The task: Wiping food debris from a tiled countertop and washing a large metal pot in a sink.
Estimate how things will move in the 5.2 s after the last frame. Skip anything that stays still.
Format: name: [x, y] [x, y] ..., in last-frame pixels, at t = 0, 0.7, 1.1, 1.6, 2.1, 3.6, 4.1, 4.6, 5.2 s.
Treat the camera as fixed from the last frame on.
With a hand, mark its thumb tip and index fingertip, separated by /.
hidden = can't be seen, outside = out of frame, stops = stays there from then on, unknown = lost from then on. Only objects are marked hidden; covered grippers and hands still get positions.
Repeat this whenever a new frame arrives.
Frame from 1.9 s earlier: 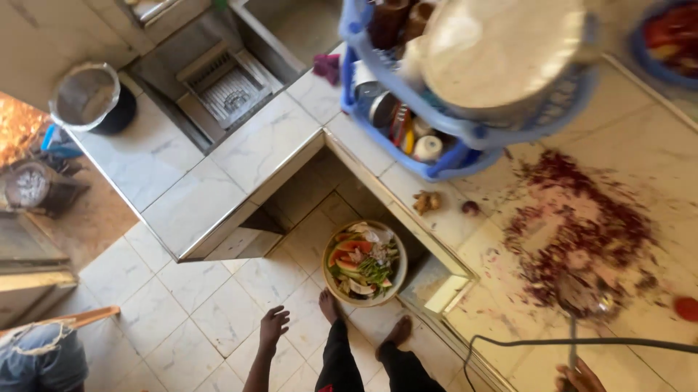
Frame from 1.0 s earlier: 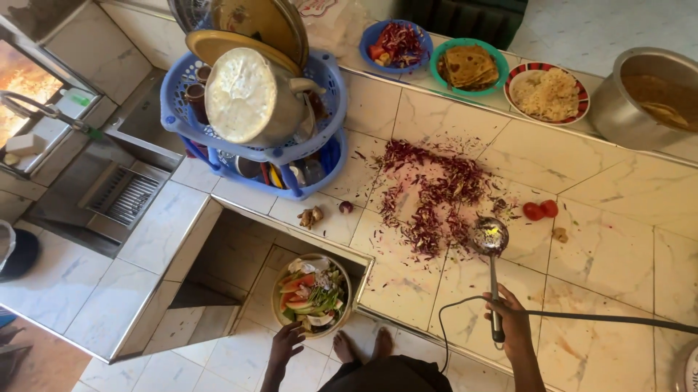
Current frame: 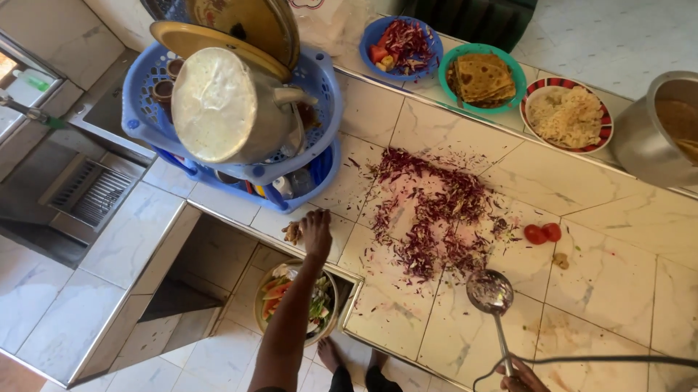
metal slotted spoon with black handle: [495, 283] [503, 234] [467, 214] [471, 237] [461, 206] [514, 266] [443, 260] [426, 270] [378, 291]
shredded red cabbage scraps: [434, 212] [434, 212] [433, 214] [428, 228] [429, 229] [444, 231] [442, 225] [421, 233] [369, 250]
left hand: [320, 226]/[327, 212] [387, 165]/[367, 149] [431, 163]/[431, 160] [424, 193]/[423, 189] [440, 178]/[447, 170] [416, 204]/[410, 184] [443, 214]/[432, 200] [411, 217]/[402, 208] [348, 238]/[339, 226]

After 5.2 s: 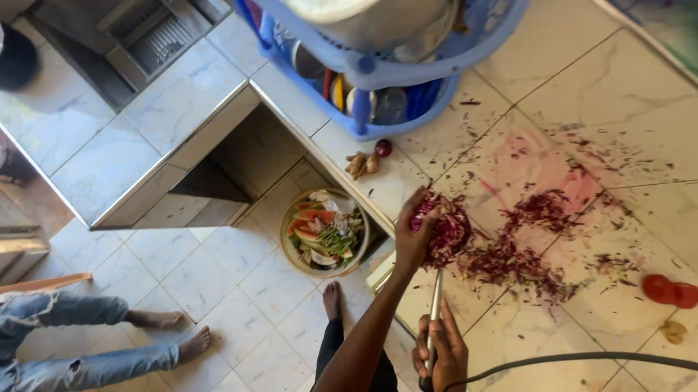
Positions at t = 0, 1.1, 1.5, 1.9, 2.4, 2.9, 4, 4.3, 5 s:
metal slotted spoon with black handle: [437, 285] [337, 253] [350, 272] [582, 291] [526, 271] [629, 280] [533, 313] [494, 310] [355, 282]
shredded red cabbage scraps: [442, 229] [320, 232] [508, 253] [508, 253] [527, 269] [513, 266] [513, 261] [502, 262] [348, 231]
left hand: [436, 212]/[426, 190] [303, 241]/[305, 242] [317, 246]/[329, 242] [438, 206]/[430, 178] [520, 230]/[537, 223] [544, 217]/[561, 197] [509, 255]/[499, 228] [506, 247]/[509, 232] [332, 219]/[336, 210]
right hand: [434, 322]/[445, 302] [333, 281]/[339, 264] [362, 312]/[362, 290] [544, 321]/[567, 305] [504, 316]/[524, 294] [594, 313]/[612, 299] [528, 353]/[533, 331] [483, 345]/[492, 326] [351, 312]/[358, 289]

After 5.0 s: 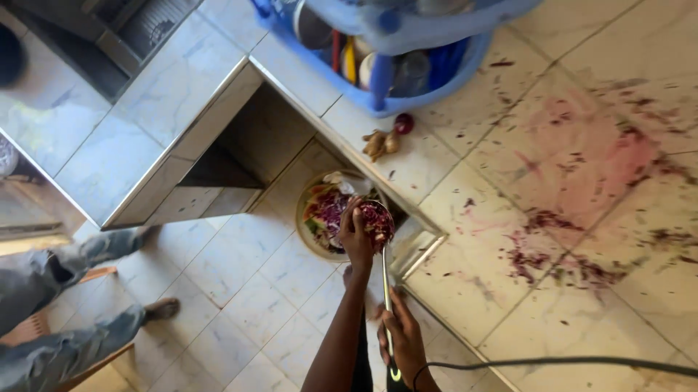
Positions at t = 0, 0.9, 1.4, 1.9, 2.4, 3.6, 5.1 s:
metal slotted spoon with black handle: [385, 278] [360, 263] [531, 286] [649, 292] [653, 318] [555, 333] [391, 292]
shredded red cabbage scraps: [373, 222] [342, 226] [585, 270] [585, 270] [571, 265] [564, 266] [363, 232]
left hand: [356, 211]/[359, 200] [312, 235]/[323, 226] [447, 221]/[463, 209] [581, 249]/[590, 220] [570, 252]/[577, 223] [563, 262]/[589, 243] [341, 223]/[348, 220]
right hand: [384, 311]/[389, 285] [361, 286]/[365, 272] [530, 347]/[529, 317] [606, 328]/[632, 313] [608, 354]/[613, 349] [539, 369]/[545, 348] [395, 339]/[395, 311]

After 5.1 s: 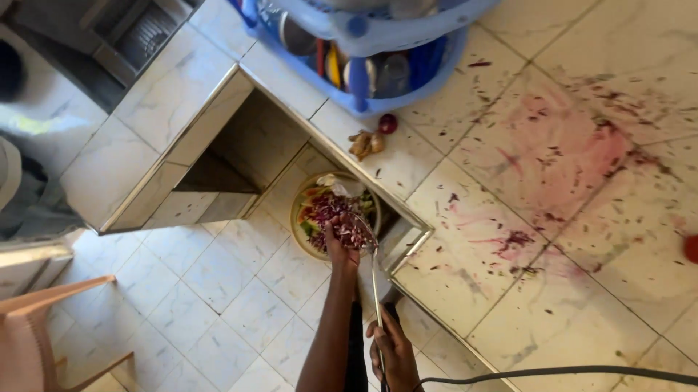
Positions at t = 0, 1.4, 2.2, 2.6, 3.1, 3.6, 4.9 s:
metal slotted spoon with black handle: [374, 283] [588, 274] [659, 222] [537, 287] [539, 327] [501, 327] [339, 251]
shredded red cabbage scraps: [349, 229] [516, 244] [516, 244] [521, 257] [510, 259] [506, 274] [328, 224]
left hand: [328, 220]/[335, 218] [488, 164]/[476, 134] [569, 201]/[595, 179] [527, 255]/[540, 247] [521, 287]/[532, 273] [494, 270]/[499, 245] [342, 235]/[335, 231]
right hand: [378, 327]/[378, 301] [560, 314]/[571, 296] [622, 263]/[634, 246] [541, 346]/[541, 322] [530, 377]/[529, 352] [487, 374]/[488, 349] [344, 277]/[341, 266]

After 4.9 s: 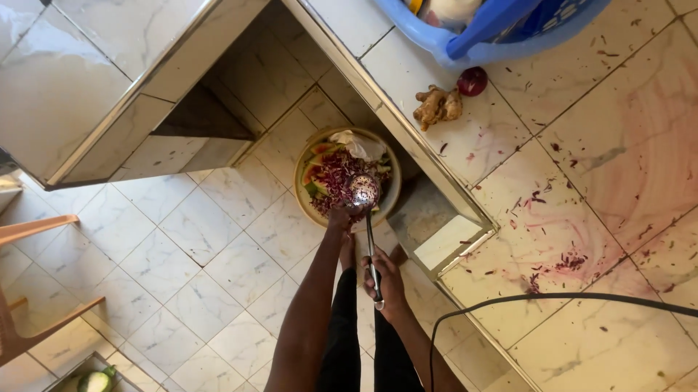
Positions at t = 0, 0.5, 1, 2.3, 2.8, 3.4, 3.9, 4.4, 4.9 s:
metal slotted spoon with black handle: [369, 229] [374, 243] [373, 230] [384, 238] [387, 239] [358, 253] [363, 255] [362, 231] [391, 249]
left hand: [364, 205]/[355, 200] [354, 196]/[353, 192] [340, 185]/[343, 197] [345, 204]/[346, 208] [337, 195]/[335, 200] [321, 185]/[332, 199] [307, 182]/[322, 186] [335, 186]/[356, 183] [361, 192]/[354, 182]
right hand: [373, 260]/[368, 246] [384, 269]/[374, 258] [370, 262]/[372, 248] [392, 283]/[393, 259] [391, 291]/[395, 267] [362, 298]/[364, 274] [370, 303]/[369, 279] [364, 267]/[368, 247] [394, 306]/[398, 279]

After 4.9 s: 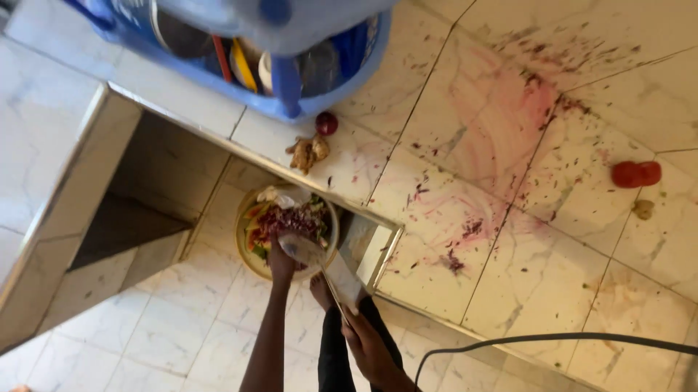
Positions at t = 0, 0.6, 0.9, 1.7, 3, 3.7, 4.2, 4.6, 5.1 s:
metal slotted spoon with black handle: [325, 278] [564, 261] [531, 228] [430, 256] [419, 241] stops
left hand: [290, 237]/[282, 230] [485, 268]/[500, 240] [526, 238]/[511, 209] [449, 249]/[457, 247] [432, 243]/[438, 250] [431, 247]/[436, 255] [433, 248]/[437, 256] [437, 248]/[441, 252] [440, 246]/[443, 252]
right hand: [346, 327]/[342, 301] [539, 314]/[551, 290] [525, 291]/[531, 266] [585, 109]/[568, 84] [544, 92]/[527, 71] [536, 93]/[552, 73] [517, 72]/[523, 59] [503, 61]/[493, 41] [486, 18]/[462, 14]

